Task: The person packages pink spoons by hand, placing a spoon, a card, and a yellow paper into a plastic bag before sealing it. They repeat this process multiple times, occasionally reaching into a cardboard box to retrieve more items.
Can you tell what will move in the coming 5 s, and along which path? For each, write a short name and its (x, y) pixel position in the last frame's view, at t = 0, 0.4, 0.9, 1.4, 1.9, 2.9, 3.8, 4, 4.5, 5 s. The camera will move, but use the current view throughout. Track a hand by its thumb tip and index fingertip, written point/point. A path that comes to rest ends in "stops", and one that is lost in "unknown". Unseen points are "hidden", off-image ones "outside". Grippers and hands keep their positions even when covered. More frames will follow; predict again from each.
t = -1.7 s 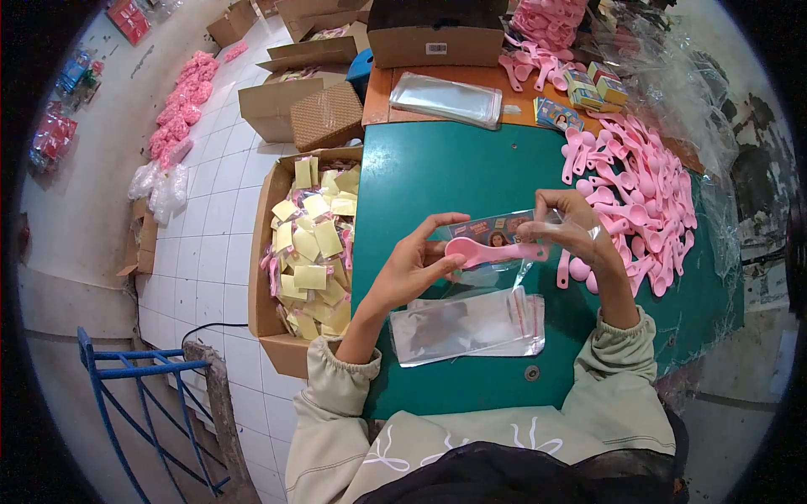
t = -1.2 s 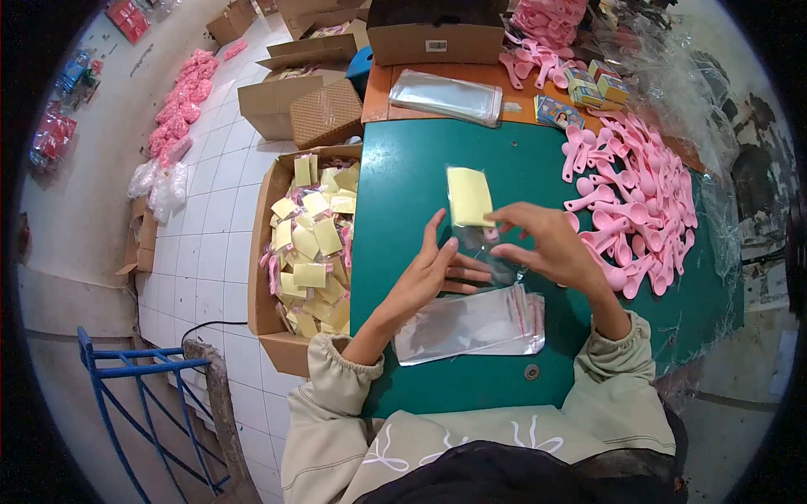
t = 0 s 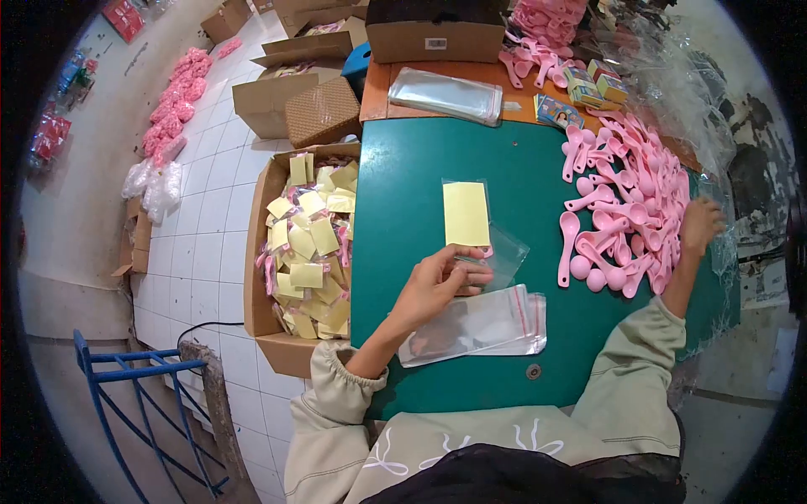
clear bag packed with pink spoon and card: (468, 227) (468, 224) (470, 225) (469, 225) (369, 199) (310, 242) stops
clear plastic bag: (504, 256) (504, 256) (504, 256) (504, 256) (504, 256) (495, 249) (492, 247) (465, 232) (444, 229) (481, 237)
pink plastic spoon: (567, 244) (567, 244) (567, 244) (567, 244) (568, 244) (554, 222) (489, 251) (465, 234) (446, 261) (474, 260)
picture card with yellow back: hidden hidden hidden hidden hidden hidden (561, 111) (561, 111) (563, 112) (556, 154)
left hand: (468, 266)/(480, 254) (463, 261)/(473, 246) (464, 269)/(458, 264) (463, 257)/(450, 249) (370, 239)/(356, 212) (490, 260)/(477, 228) (475, 233)/(491, 245) (450, 218)/(473, 227) (430, 214)/(457, 223) (451, 223)/(471, 233)
right hand: (676, 202)/(678, 188) (501, 258)/(503, 245) (500, 249)/(499, 251) (501, 244)/(505, 239) (559, 256)/(570, 231) (566, 198)/(569, 181) (525, 243)/(517, 222) (538, 205)/(507, 195) (582, 120)/(587, 111) (594, 149)/(588, 130)

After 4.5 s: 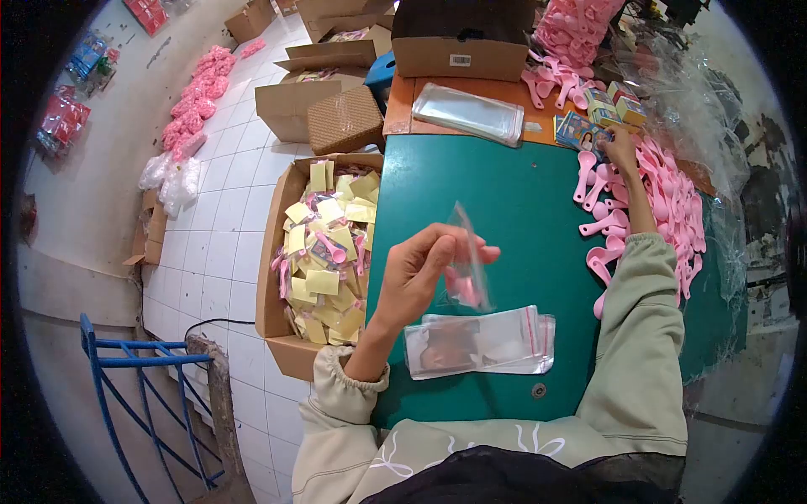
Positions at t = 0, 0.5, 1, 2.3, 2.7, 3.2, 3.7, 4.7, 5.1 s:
clear plastic bag: (467, 258) (500, 270) (515, 297) (500, 308) (494, 289) (495, 267) (501, 272) (479, 248) (472, 248)
pink plastic spoon: (464, 285) (490, 284) (495, 306) (496, 316) (491, 293) (492, 275) (484, 276) (492, 265) (494, 261)
picture card with yellow back: (583, 134) (574, 183) (539, 280) (506, 287) (491, 278) (487, 253) (483, 254) (485, 224) (481, 223)
left hand: (451, 237)/(476, 247) (470, 246)/(488, 256) (489, 269)/(494, 268) (501, 282)/(495, 259) (473, 288)/(461, 247) (469, 268)/(449, 213) (463, 271)/(449, 215) (433, 285)/(434, 261) (429, 282)/(432, 259)
right hand: (600, 142)/(606, 133) (611, 179)/(606, 160) (573, 265)/(565, 252) (518, 286)/(519, 269) (526, 276)/(535, 267) (525, 261)/(532, 257) (535, 267)/(520, 254) (466, 301)/(470, 290) (466, 303)/(469, 293)

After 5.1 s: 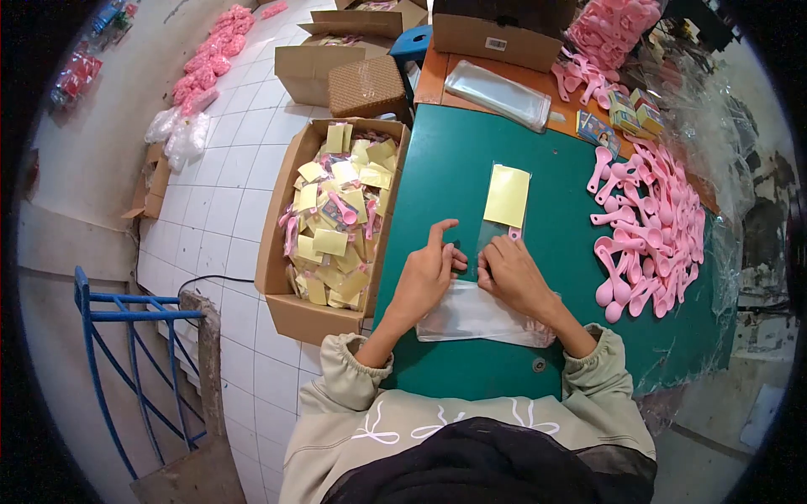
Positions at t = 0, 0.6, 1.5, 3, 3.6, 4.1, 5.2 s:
clear plastic bag: (503, 214) (503, 213) (501, 231) (501, 263) (497, 261) (489, 263) hidden
pink plastic spoon: (514, 233) (514, 231) (511, 251) (518, 287) (515, 291) (507, 298) hidden
picture card with yellow back: (507, 195) (504, 196) (503, 214) (500, 248) (496, 251) (488, 255) hidden
left hand: (451, 245)/(456, 224) (463, 238)/(463, 218) (484, 272)/(486, 243) (483, 305)/(483, 291) (485, 294)/(476, 287) (470, 299)/(472, 268) (364, 189)/(346, 168)
right hand: (482, 270)/(485, 261) (490, 272)/(497, 262) (495, 295)/(502, 282) (523, 303)/(529, 293) (523, 286)/(526, 285) (519, 291)/(517, 270) (623, 272)/(626, 266)

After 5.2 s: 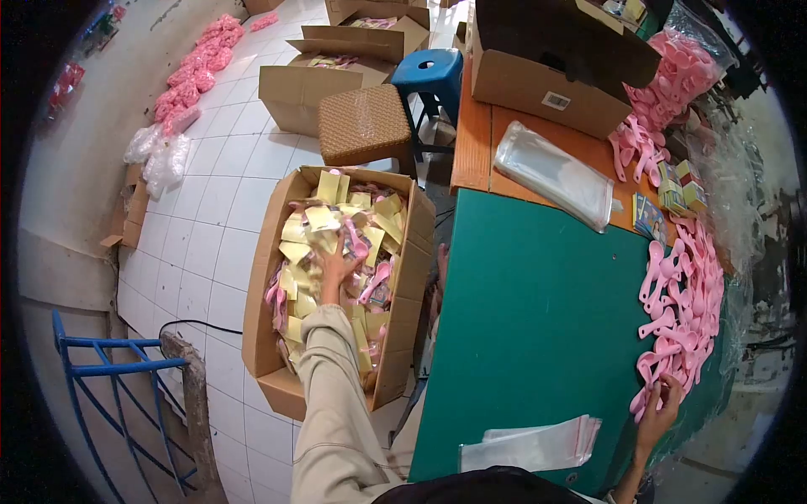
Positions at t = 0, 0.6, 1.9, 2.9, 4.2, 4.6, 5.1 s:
clear plastic bag: (527, 450) (527, 450) (549, 437) (562, 403) (599, 411) (590, 399) (585, 387)
pink plastic spoon: hidden hidden (669, 362) (637, 405) (612, 432) (585, 446) (571, 445)
picture card with yellow back: hidden hidden (696, 273) (696, 273) (696, 273) (696, 273) (659, 219)
left hand: (366, 259)/(343, 230) (362, 322)/(340, 296) (566, 436)/(568, 425) (563, 415)/(559, 409) (592, 420)/(597, 408) (592, 424)/(599, 405) (579, 413)/(589, 399)
right hand: (659, 386)/(663, 379) (661, 392)/(665, 381) (665, 355)/(669, 341) (661, 395)/(666, 380) (645, 426)/(662, 412) (682, 247)/(673, 244) (673, 209)/(677, 202)

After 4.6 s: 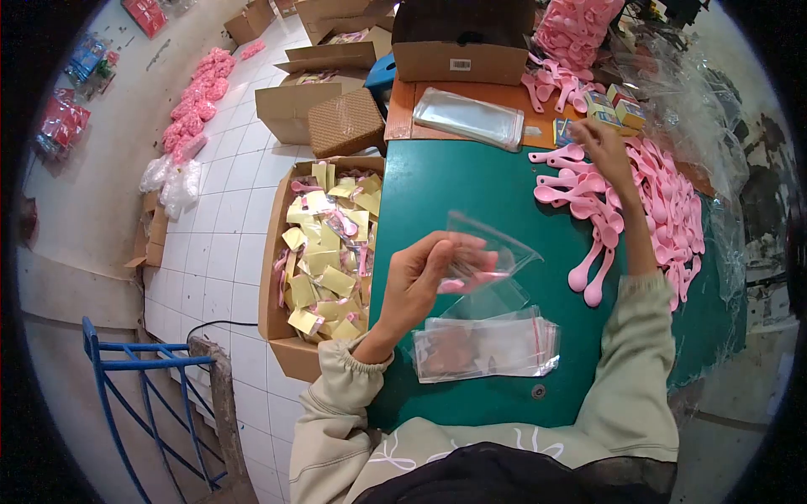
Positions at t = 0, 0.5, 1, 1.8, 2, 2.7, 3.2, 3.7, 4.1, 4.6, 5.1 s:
clear plastic bag: (485, 256) (483, 251) (495, 278) (502, 302) (501, 292) (472, 273) (472, 279) (477, 293) (466, 294) stops
pink plastic spoon: (469, 282) (460, 286) (469, 305) (493, 316) (494, 304) (485, 294) (488, 298) (501, 316) (487, 319) (491, 315) (497, 319)
picture card with yellow back: (574, 132) (581, 134) (538, 265) (498, 306) (501, 291) (464, 258) (465, 265) (478, 282) (471, 280) stops
left hand: (449, 242)/(477, 246) (445, 242)/(469, 244) (472, 263)/(488, 269) (466, 312)/(465, 277) (453, 309)/(458, 280) (454, 334)/(447, 293) (458, 341)/(450, 295) (473, 329)/(472, 284) (464, 336)/(480, 329) (458, 343)/(475, 330) (466, 337)/(461, 328)
right hand: (581, 136)/(580, 141) (606, 128)/(609, 121) (563, 240)/(561, 226) (518, 301)/(542, 291) (530, 294)/(546, 293) (485, 340)/(481, 316) (475, 351)/(479, 337) (519, 368)/(520, 358) (692, 209)/(692, 201) (500, 337)/(502, 320) (502, 321)/(504, 316)

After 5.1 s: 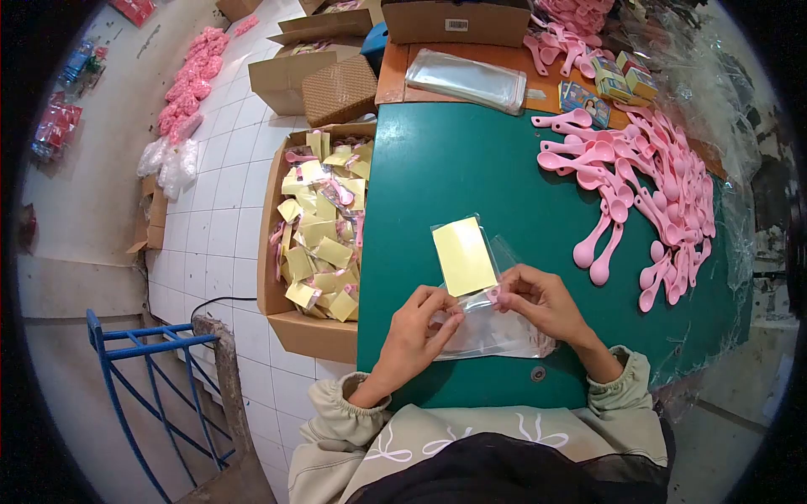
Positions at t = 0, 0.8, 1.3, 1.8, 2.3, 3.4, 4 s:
clear plastic bag: (465, 265) (463, 264) (288, 238) hidden hidden hidden hidden
picture card with yellow back: (463, 257) (461, 257) (288, 236) hidden hidden hidden hidden
clear plastic bag: (506, 253) (506, 253) (506, 253) (497, 268) (498, 266) (483, 267) (466, 248)
pink plastic spoon: (591, 241) (591, 241) (593, 241) (586, 209) (566, 237) (463, 288) (447, 283)
left hand: (460, 316)/(455, 306) (455, 311)/(449, 282) (292, 267)/(282, 247) (485, 277)/(480, 248) (481, 266)/(474, 250) (465, 249)/(487, 254) (439, 241)/(472, 242)
right hand: (500, 299)/(502, 293) (498, 286)/(492, 262) (609, 228)/(598, 207) (610, 224)/(608, 213) (593, 230)/(594, 219) (542, 317)/(493, 250) (598, 108)/(600, 97)

